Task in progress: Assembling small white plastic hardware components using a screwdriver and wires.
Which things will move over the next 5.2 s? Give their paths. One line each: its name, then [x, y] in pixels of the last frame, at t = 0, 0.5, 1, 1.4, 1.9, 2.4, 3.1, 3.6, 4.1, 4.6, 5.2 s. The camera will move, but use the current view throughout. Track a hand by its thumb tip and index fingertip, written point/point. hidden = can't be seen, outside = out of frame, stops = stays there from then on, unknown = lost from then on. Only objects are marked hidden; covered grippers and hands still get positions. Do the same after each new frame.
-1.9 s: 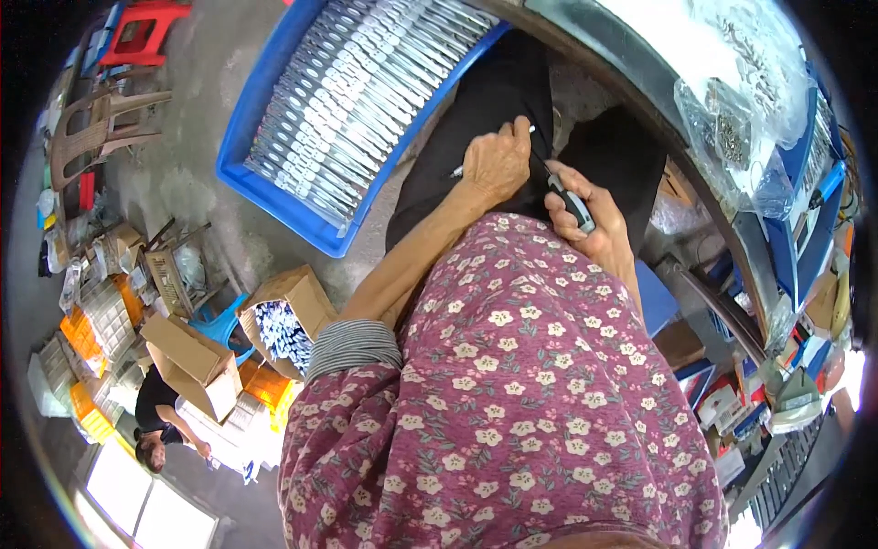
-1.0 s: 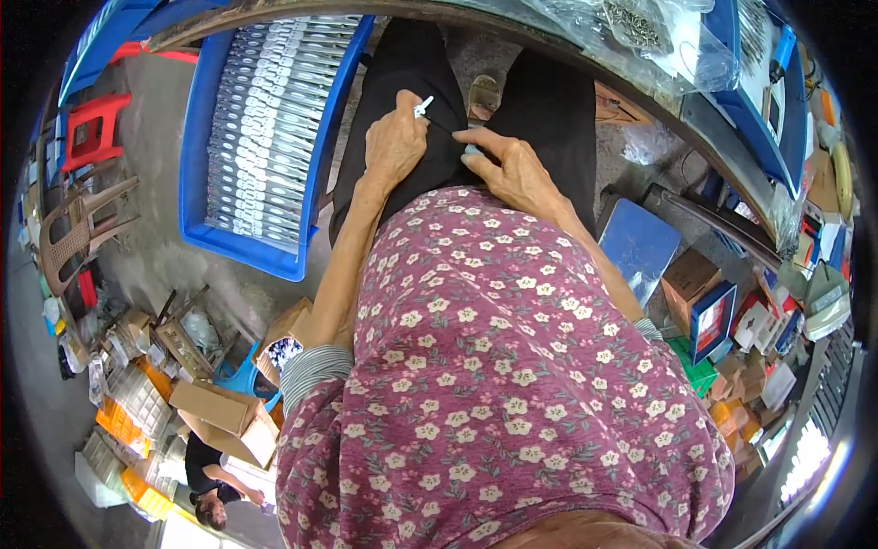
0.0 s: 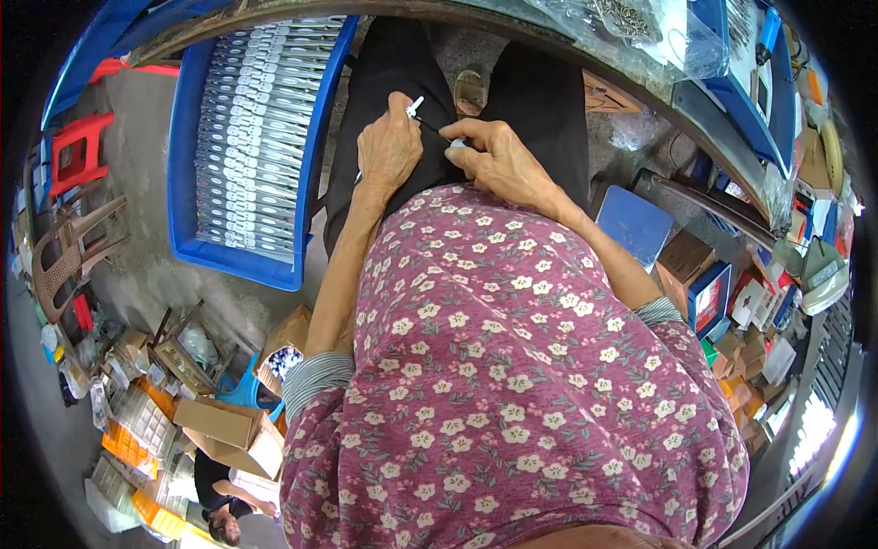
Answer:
black and grey screwdriver: [457, 144] [469, 165] [498, 166] [495, 155] [496, 153] [493, 152] [488, 151] [492, 156] [489, 155] [487, 155] [481, 147]
white and silver drawing compass: [394, 132] [396, 131] [399, 129] [242, 140] [210, 194] [214, 195] [217, 195] hidden hidden hidden hidden
left hand: [410, 119]/[402, 109] [412, 117]/[404, 111] [418, 113]/[404, 104] [236, 121]/[234, 111] [206, 203]/[208, 203] [221, 181]/[217, 181] [226, 186]/[221, 183] [161, 124]/[154, 121] unknown
right hand: [453, 151]/[446, 133] [454, 148]/[447, 139] [485, 148]/[471, 140] [490, 142]/[474, 134] [492, 139]/[477, 131] [491, 139]/[478, 130] [489, 140]/[477, 135] [489, 143]/[477, 137] [486, 144]/[475, 140] [487, 142]/[477, 142] [489, 155]/[472, 143]

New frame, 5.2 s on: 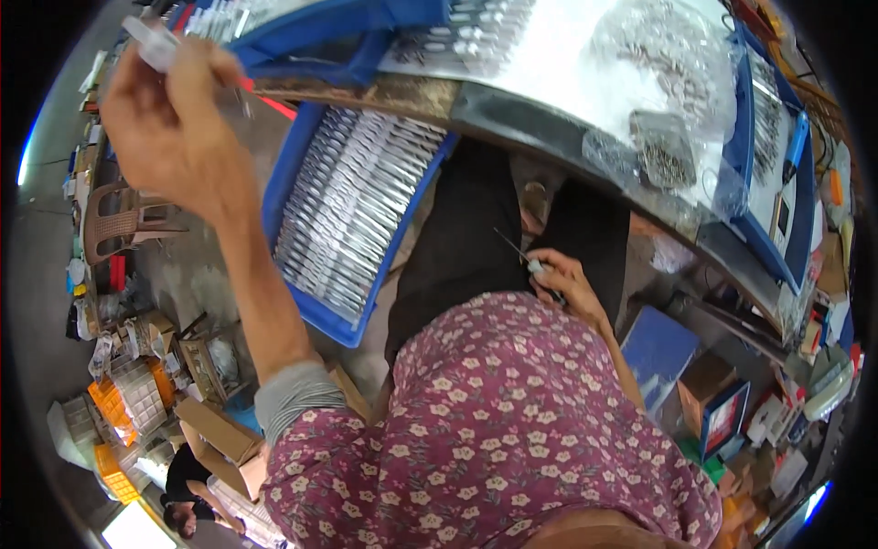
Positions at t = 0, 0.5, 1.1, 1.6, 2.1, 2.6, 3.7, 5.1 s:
black and grey screwdriver: [535, 266] [523, 266] [518, 269] [505, 260] [511, 264] [512, 270] [511, 263] [523, 273]
white and silver drawing compass: [165, 55] [456, 232] [459, 237] [463, 243] [460, 243] [462, 244] [461, 235] [475, 252]
left hand: [208, 39]/[181, 31] [463, 233]/[465, 224] [469, 234]/[468, 225] [476, 236]/[470, 227] [474, 235]/[468, 224] [478, 235]/[473, 224] [472, 225]/[468, 219] [493, 248]/[488, 238]
right hand: [540, 274]/[529, 261] [526, 275]/[517, 259] [520, 278]/[515, 259] [522, 286]/[511, 261] [515, 264]/[506, 256] [511, 278]/[510, 263] [511, 268]/[503, 258] [519, 267]/[514, 259]

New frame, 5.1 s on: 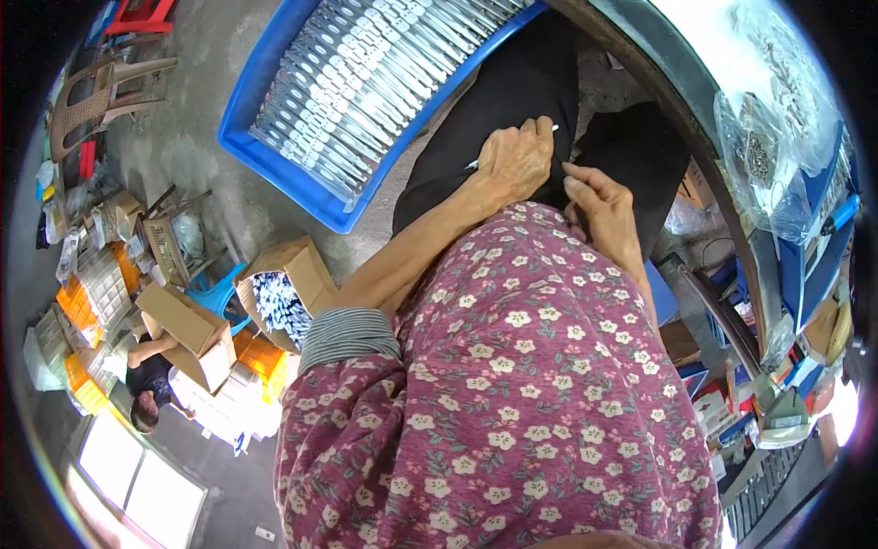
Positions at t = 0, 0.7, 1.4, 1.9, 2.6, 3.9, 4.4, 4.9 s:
black and grey screwdriver: [572, 189] [571, 196] [574, 200] [591, 207] [592, 192] stops
white and silver drawing compass: [514, 147] [518, 145] [515, 140] [518, 124] [306, 121] hidden hidden hidden
left hand: [538, 148]/[535, 136] [542, 142]/[539, 134] [537, 138]/[533, 130] [534, 117]/[527, 101] [321, 101]/[308, 99] [305, 121]/[300, 113] unknown
right hand: [572, 182]/[563, 170] [573, 201]/[571, 177] [576, 180]/[563, 166] [591, 197]/[577, 180] [595, 180]/[584, 165] stops

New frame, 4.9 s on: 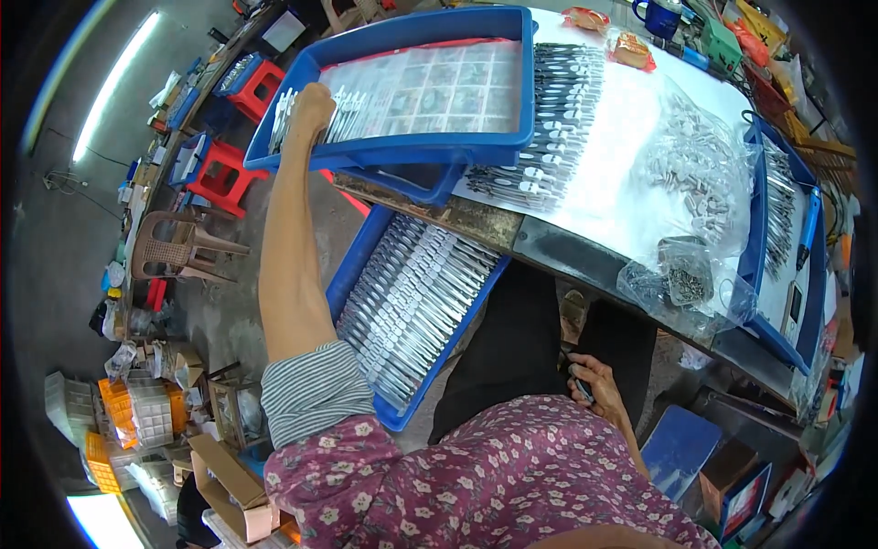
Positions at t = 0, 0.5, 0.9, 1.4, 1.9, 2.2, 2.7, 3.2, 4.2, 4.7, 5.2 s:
black and grey screwdriver: [576, 376] [575, 376] [575, 372] [567, 372] [564, 376] [564, 379] [561, 377] [561, 376] [546, 367] [557, 376] [549, 374]
white and silver drawing compass: hidden [322, 106] [296, 57] [498, 310] [516, 341] stops
left hand: [325, 102]/[327, 99] [334, 98]/[329, 98] [298, 57]/[296, 56] [497, 310]/[505, 297] [525, 343]/[523, 334] [517, 337]/[524, 334] [520, 338]/[529, 335] [524, 344]/[527, 336] [524, 346]/[521, 336] stops
right hand: [577, 367]/[569, 358] [576, 366]/[569, 358] [576, 367]/[569, 358] [570, 377]/[562, 363] [564, 388]/[558, 371] [563, 389]/[559, 372] [559, 387]/[555, 370] [562, 385]/[557, 370] [557, 392]/[553, 370] [559, 374]/[550, 363] [548, 382]/[548, 370]

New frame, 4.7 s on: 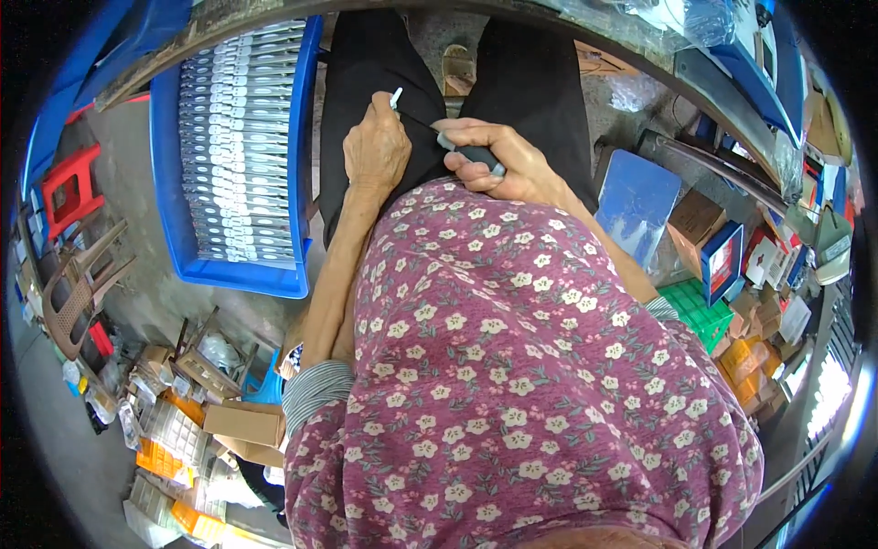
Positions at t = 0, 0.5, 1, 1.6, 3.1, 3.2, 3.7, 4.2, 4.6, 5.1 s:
black and grey screwdriver: [450, 143] [438, 144] [445, 144] [440, 139] [443, 134] [456, 139] [436, 132] [443, 142] [463, 146] [474, 154]
right hand: [451, 139]/[434, 129] [441, 155]/[435, 139] [441, 139]/[433, 132] [439, 149]/[429, 135] [441, 135]/[435, 129] [442, 125]/[429, 123] [457, 159]/[453, 137] [444, 148]/[441, 138] [448, 130]/[439, 124] [453, 131]/[442, 126]

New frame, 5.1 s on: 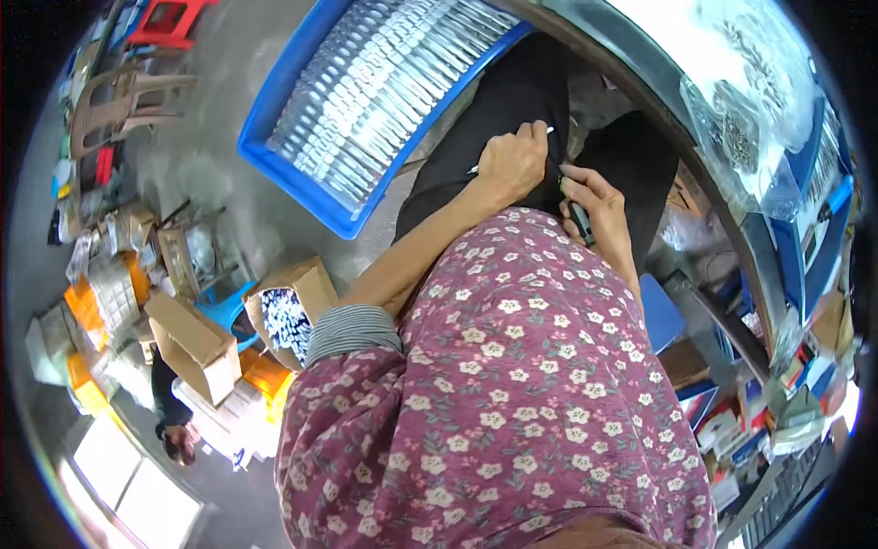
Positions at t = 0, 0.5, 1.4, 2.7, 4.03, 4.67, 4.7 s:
black and grey screwdriver: [575, 207] [569, 199] [567, 171] [571, 148] outside hidden hidden
white and silver drawing compass: [513, 150] [512, 147] [504, 139] [544, 144] hidden hidden hidden
left hand: [534, 146]/[532, 138] [532, 148]/[530, 138] [523, 128]/[531, 115] [543, 152]/[540, 118] unknown
right hand: [572, 180]/[561, 172] [566, 179]/[557, 170] [559, 183]/[553, 168] [552, 160]/[561, 131] unknown

